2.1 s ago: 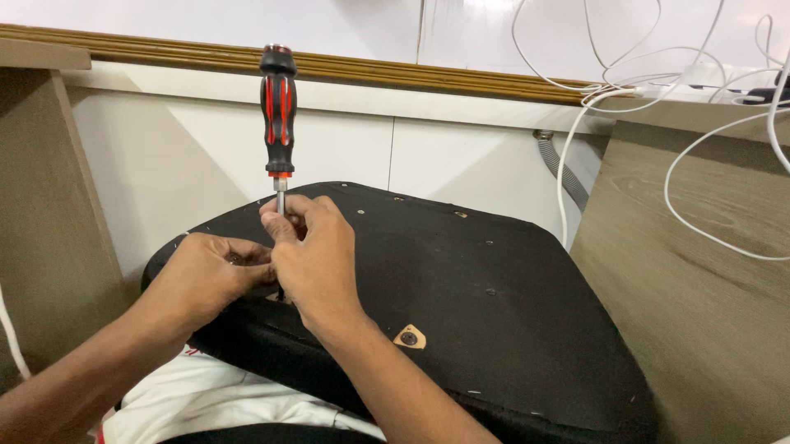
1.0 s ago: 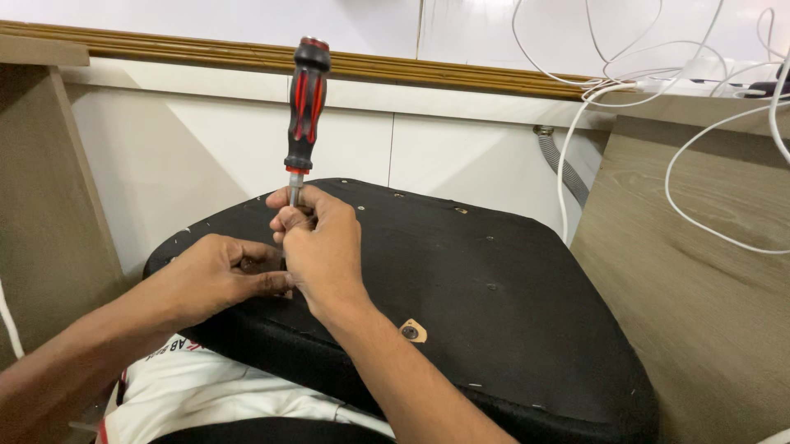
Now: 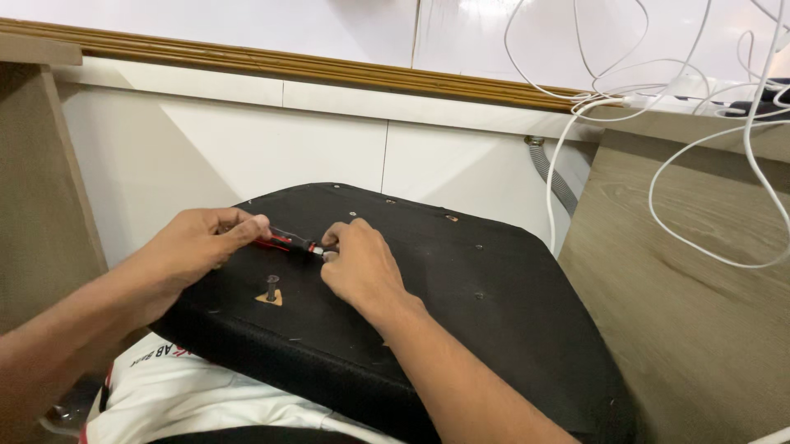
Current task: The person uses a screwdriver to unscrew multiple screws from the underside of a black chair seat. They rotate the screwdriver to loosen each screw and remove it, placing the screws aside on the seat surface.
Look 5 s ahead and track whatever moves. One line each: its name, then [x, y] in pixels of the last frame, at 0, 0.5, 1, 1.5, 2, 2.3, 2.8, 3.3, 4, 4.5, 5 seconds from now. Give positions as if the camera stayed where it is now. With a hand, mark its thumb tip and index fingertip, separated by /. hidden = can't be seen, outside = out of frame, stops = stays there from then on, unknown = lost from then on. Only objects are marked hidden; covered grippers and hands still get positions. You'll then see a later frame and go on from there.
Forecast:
left hand: [264, 223]/[264, 244] [288, 229]/[280, 237] [284, 228]/[278, 231] [280, 227]/[281, 231] stops
right hand: [329, 252]/[326, 239] [258, 294]/[251, 291] [252, 301]/[268, 294] [252, 299]/[267, 299] [259, 298]/[256, 285] [258, 297]/[262, 295] [249, 301]/[283, 286] [266, 298]/[249, 272] [264, 299]/[249, 268] [260, 295]/[259, 289] [248, 302]/[280, 297]

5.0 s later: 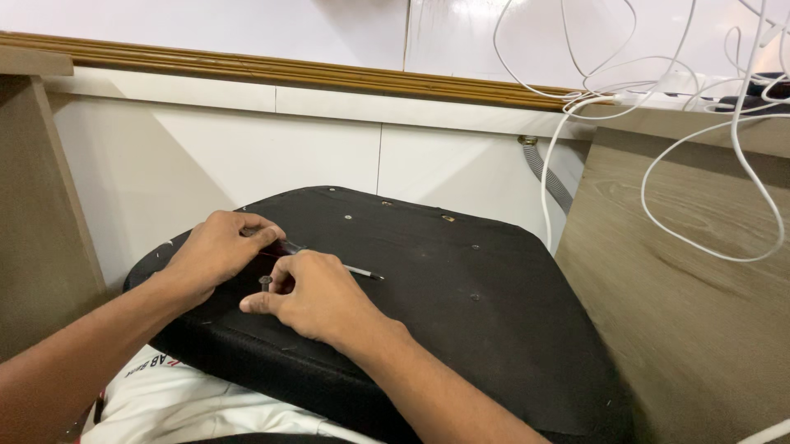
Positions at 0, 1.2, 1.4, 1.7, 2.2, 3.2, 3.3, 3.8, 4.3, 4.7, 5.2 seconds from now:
right hand: [246, 311]/[278, 305] [255, 307]/[271, 303] [263, 305]/[259, 304] [248, 311]/[279, 297] [256, 308]/[270, 301] [265, 302]/[256, 279] [264, 301]/[252, 277] [254, 308]/[275, 303] [261, 308]/[258, 295] stops

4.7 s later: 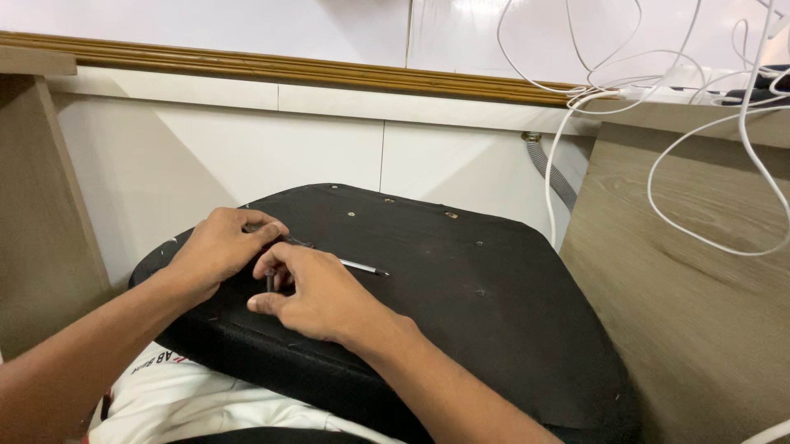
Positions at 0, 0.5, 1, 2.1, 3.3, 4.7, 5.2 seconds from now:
dark metal screw: [269, 280] [269, 278] [269, 283] [309, 249] [279, 238] hidden hidden
left hand: [277, 230]/[280, 235] [276, 229]/[279, 234] [276, 232]/[277, 236] [261, 215]/[278, 213] [263, 184]/[304, 225] [264, 298]/[269, 291] [269, 301]/[269, 299]
right hand: [256, 303]/[263, 288] [259, 304]/[263, 288] [269, 298]/[261, 277] [303, 254]/[299, 256] [277, 244]/[275, 240] [236, 309]/[277, 295] [239, 293]/[282, 291]

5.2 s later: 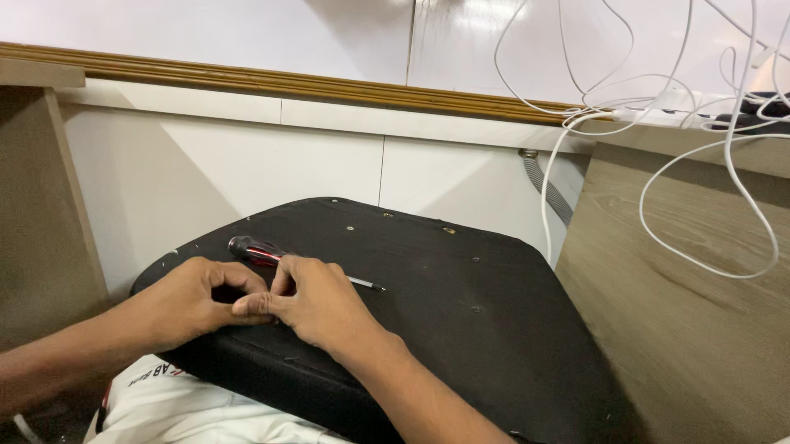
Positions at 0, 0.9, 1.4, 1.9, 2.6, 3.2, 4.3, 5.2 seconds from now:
red and black screwdriver: [272, 255] [272, 255] [272, 255] [272, 255] [272, 255] [272, 255] [297, 264] [302, 199]
left hand: [268, 314]/[268, 312] [260, 307]/[266, 301] [253, 300]/[269, 293] [255, 297]/[265, 292] [264, 287]/[271, 286] [264, 287]/[269, 292] [270, 293]/[281, 277] [269, 276]/[277, 280]
right hand: [239, 306]/[281, 305] [239, 313]/[276, 312] [245, 308]/[270, 303] [248, 314]/[276, 311] [257, 305]/[259, 295] [253, 308]/[262, 301] [315, 273]/[330, 252] [302, 235]/[295, 238]

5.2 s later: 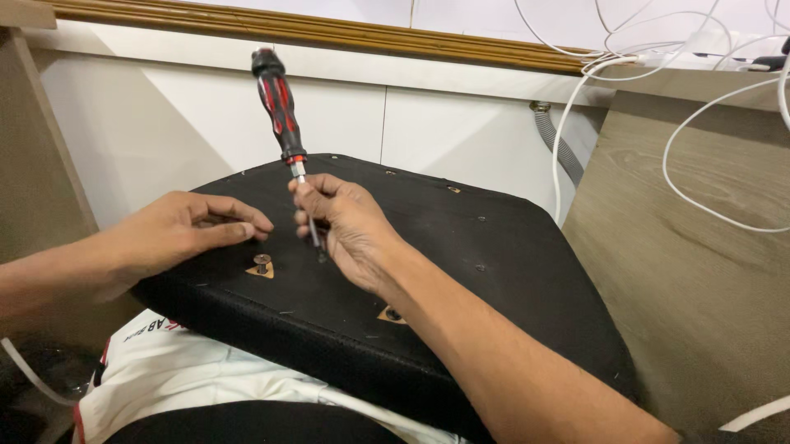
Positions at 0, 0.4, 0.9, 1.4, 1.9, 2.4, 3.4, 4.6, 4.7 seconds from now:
red and black screwdriver: [291, 146] [302, 130] [261, 129] [261, 128] [267, 133] [263, 135] [255, 138] stops
left hand: [259, 230]/[269, 235] [246, 245]/[257, 243] [269, 240]/[262, 241] [271, 260]/[259, 254] [268, 257]/[265, 251] [268, 246]/[264, 241] [265, 242]/[269, 246] [264, 244]/[270, 239] [261, 243]/[264, 244]
right hand: [292, 185]/[286, 189] [276, 175]/[272, 177] [251, 182]/[247, 179] [252, 176]/[243, 179] [256, 183]/[249, 183] [248, 188]/[256, 192] [248, 195]/[256, 197] [251, 199]/[254, 198] [244, 198]/[256, 200]

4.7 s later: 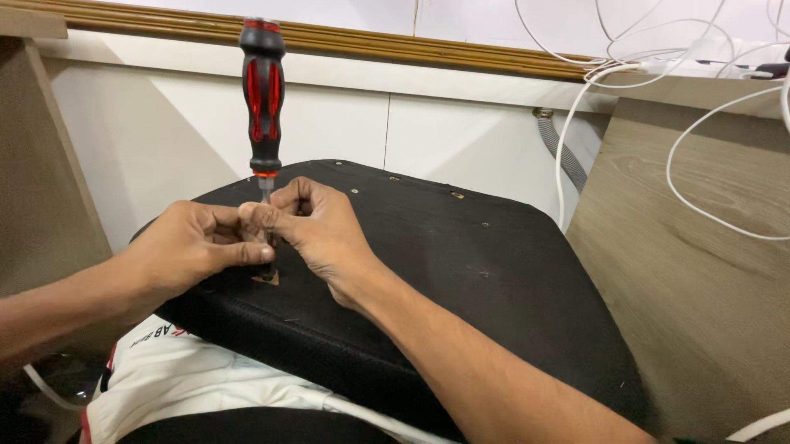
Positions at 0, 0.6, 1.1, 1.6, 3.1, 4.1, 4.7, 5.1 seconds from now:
red and black screwdriver: [264, 153] [261, 154] [269, 158] [263, 161] [262, 161] [250, 162] [254, 159] [245, 165]
left hand: [267, 251]/[269, 251] [272, 250]/[280, 252] [273, 252]/[279, 252] [268, 252]/[274, 249] [273, 254]/[278, 255] [274, 253]/[276, 268] stops
right hand: [251, 207]/[263, 209] [257, 203]/[247, 206] [258, 206]/[258, 209] [256, 211]/[264, 210] [252, 200]/[255, 204] [245, 148]/[224, 152] [251, 152]/[230, 157] [245, 158]/[221, 160]

